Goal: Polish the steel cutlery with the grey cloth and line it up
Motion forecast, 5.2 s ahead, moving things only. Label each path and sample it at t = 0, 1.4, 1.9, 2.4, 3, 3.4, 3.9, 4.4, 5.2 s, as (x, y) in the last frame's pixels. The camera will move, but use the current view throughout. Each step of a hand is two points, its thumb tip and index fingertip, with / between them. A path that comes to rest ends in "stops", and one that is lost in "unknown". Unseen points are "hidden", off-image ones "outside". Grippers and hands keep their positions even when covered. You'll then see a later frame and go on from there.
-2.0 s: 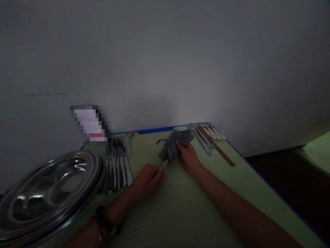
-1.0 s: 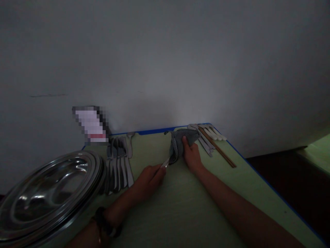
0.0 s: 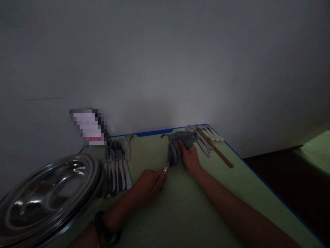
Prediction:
grey cloth: (179, 144) (192, 169) (196, 153) (197, 151) (197, 172) (201, 168) (190, 174) (182, 174) (189, 175)
steel spoon: (167, 167) (171, 163) (176, 156) (177, 154) (178, 164) (175, 160) (172, 166) (167, 171) (172, 170)
left hand: (167, 172)/(163, 186) (155, 158)/(157, 167) (161, 162)/(163, 150) (165, 167)/(160, 151) (165, 169)/(165, 154) (159, 162)/(160, 151) (169, 173)/(169, 159) (171, 178)/(173, 162) (170, 173)/(169, 164)
right hand: (178, 141)/(176, 141) (189, 166)/(190, 170) (194, 150)/(190, 149) (195, 148)/(193, 147) (189, 168)/(193, 173) (199, 162)/(196, 168) (181, 170)/(182, 177) (174, 169)/(181, 177) (179, 171)/(184, 176)

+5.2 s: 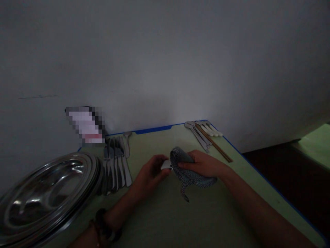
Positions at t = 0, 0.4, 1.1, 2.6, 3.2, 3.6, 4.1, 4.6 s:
grey cloth: (188, 171) (193, 171) (190, 178) (189, 175) (190, 164) (181, 164) stops
steel spoon: (171, 166) (173, 166) (170, 170) (170, 167) (158, 143) (172, 156) (192, 124) (186, 134)
left hand: (168, 170)/(168, 160) (168, 167)/(170, 164) (170, 172)/(170, 167) (163, 160)/(160, 179) (146, 152)/(155, 161) (161, 164)/(160, 157) (175, 181)/(179, 159) (177, 183)/(178, 169)
right hand: (178, 167)/(183, 172) (183, 168)/(190, 174) (179, 175)/(183, 178) (180, 169)/(184, 169) (185, 159)/(185, 156) (184, 155)/(179, 143) (201, 133)/(198, 132) (190, 142)/(188, 136)

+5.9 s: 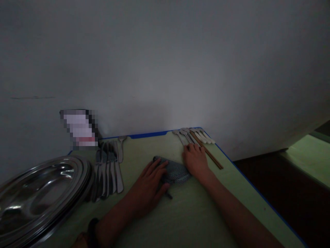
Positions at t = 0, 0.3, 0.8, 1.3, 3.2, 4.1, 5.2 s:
grey cloth: (174, 171) (174, 171) (174, 171) (168, 177) (147, 147) (155, 155) (166, 150)
steel spoon: (122, 149) (122, 149) (122, 149) (121, 141) (141, 162) (147, 166) (149, 158)
left hand: (168, 185)/(168, 176) (168, 185)/(168, 176) (161, 177)/(162, 169) (140, 153)/(132, 149) (147, 164)/(153, 169) (151, 169)/(155, 175) (148, 166)/(154, 169)
right hand: (185, 153)/(186, 148) (186, 153)/(187, 149) (179, 154)/(181, 144) (174, 195)/(164, 161) (169, 146)/(154, 148) (160, 148)/(157, 152) (171, 141)/(165, 148)

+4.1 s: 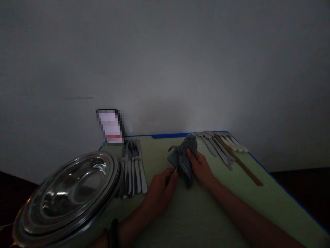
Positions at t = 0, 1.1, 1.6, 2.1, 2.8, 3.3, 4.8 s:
grey cloth: (184, 158) (197, 154) (184, 157) (187, 156) (187, 158) (188, 157) (187, 165)
steel spoon: (176, 169) (177, 160) (177, 173) (178, 172) (179, 176) (180, 175) (182, 187)
left hand: (177, 172)/(181, 179) (175, 169)/(180, 172) (180, 175)/(183, 179) (181, 175)/(182, 187) (182, 177)/(183, 189) (182, 180)/(183, 189) (149, 138)/(139, 132)
right hand: (186, 150)/(181, 154) (200, 144)/(191, 150) (186, 152)/(184, 152) (190, 148)/(186, 150) (191, 148)/(187, 150) (192, 147)/(188, 149) (187, 151)/(184, 156)

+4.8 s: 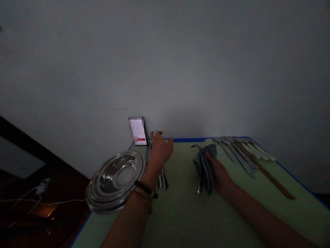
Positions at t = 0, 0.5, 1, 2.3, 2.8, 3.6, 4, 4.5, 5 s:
grey cloth: (205, 165) (204, 167) (201, 166) (202, 159) (205, 158) (211, 155) (202, 160) (206, 161) (223, 186)
steel spoon: (200, 183) (201, 189) (201, 188) (199, 176) (197, 172) (203, 175) (197, 174) (206, 158) (197, 176)
left hand: (170, 139)/(161, 134) (158, 136)/(153, 134) (160, 136)/(154, 134) (202, 177)/(203, 175) (200, 175)/(205, 179) (205, 181)/(204, 189) (201, 178)/(203, 179) (201, 174)/(198, 184) (196, 166)/(199, 171)
right hand: (204, 153)/(202, 157) (202, 153)/(199, 158) (203, 153)/(199, 159) (202, 154)/(203, 149) (211, 150)/(205, 152) (212, 145)/(211, 149) (204, 150)/(196, 153) (207, 147)/(205, 153) (210, 180)/(215, 186)

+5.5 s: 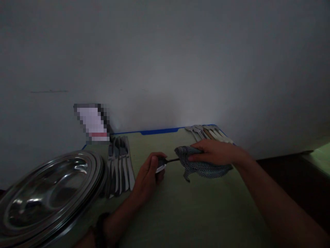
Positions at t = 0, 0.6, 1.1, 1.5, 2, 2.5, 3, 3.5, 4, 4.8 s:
grey cloth: (201, 164) (191, 169) (192, 168) (193, 169) (210, 157) (193, 171) (199, 167) (197, 166) (185, 165) (204, 166)
steel spoon: (172, 161) (167, 164) (168, 163) (169, 164) (184, 157) (173, 169) (179, 166) (178, 166) (170, 169) (176, 160)
left hand: (159, 156)/(166, 159) (158, 155)/(166, 162) (156, 155)/(165, 161) (157, 157)/(166, 161) (173, 169)/(172, 153) (175, 176)/(174, 164) (176, 176)/(175, 160) (176, 176)/(176, 159) (175, 175)/(175, 162) (163, 158)/(165, 168)
right hand: (188, 160)/(192, 164) (181, 163)/(186, 168) (182, 161)/(187, 164) (185, 163)/(187, 165) (202, 156)/(201, 157) (181, 168)/(191, 171) (188, 164)/(200, 167) (191, 167)/(194, 169) (179, 164)/(182, 170) (193, 164)/(199, 169)

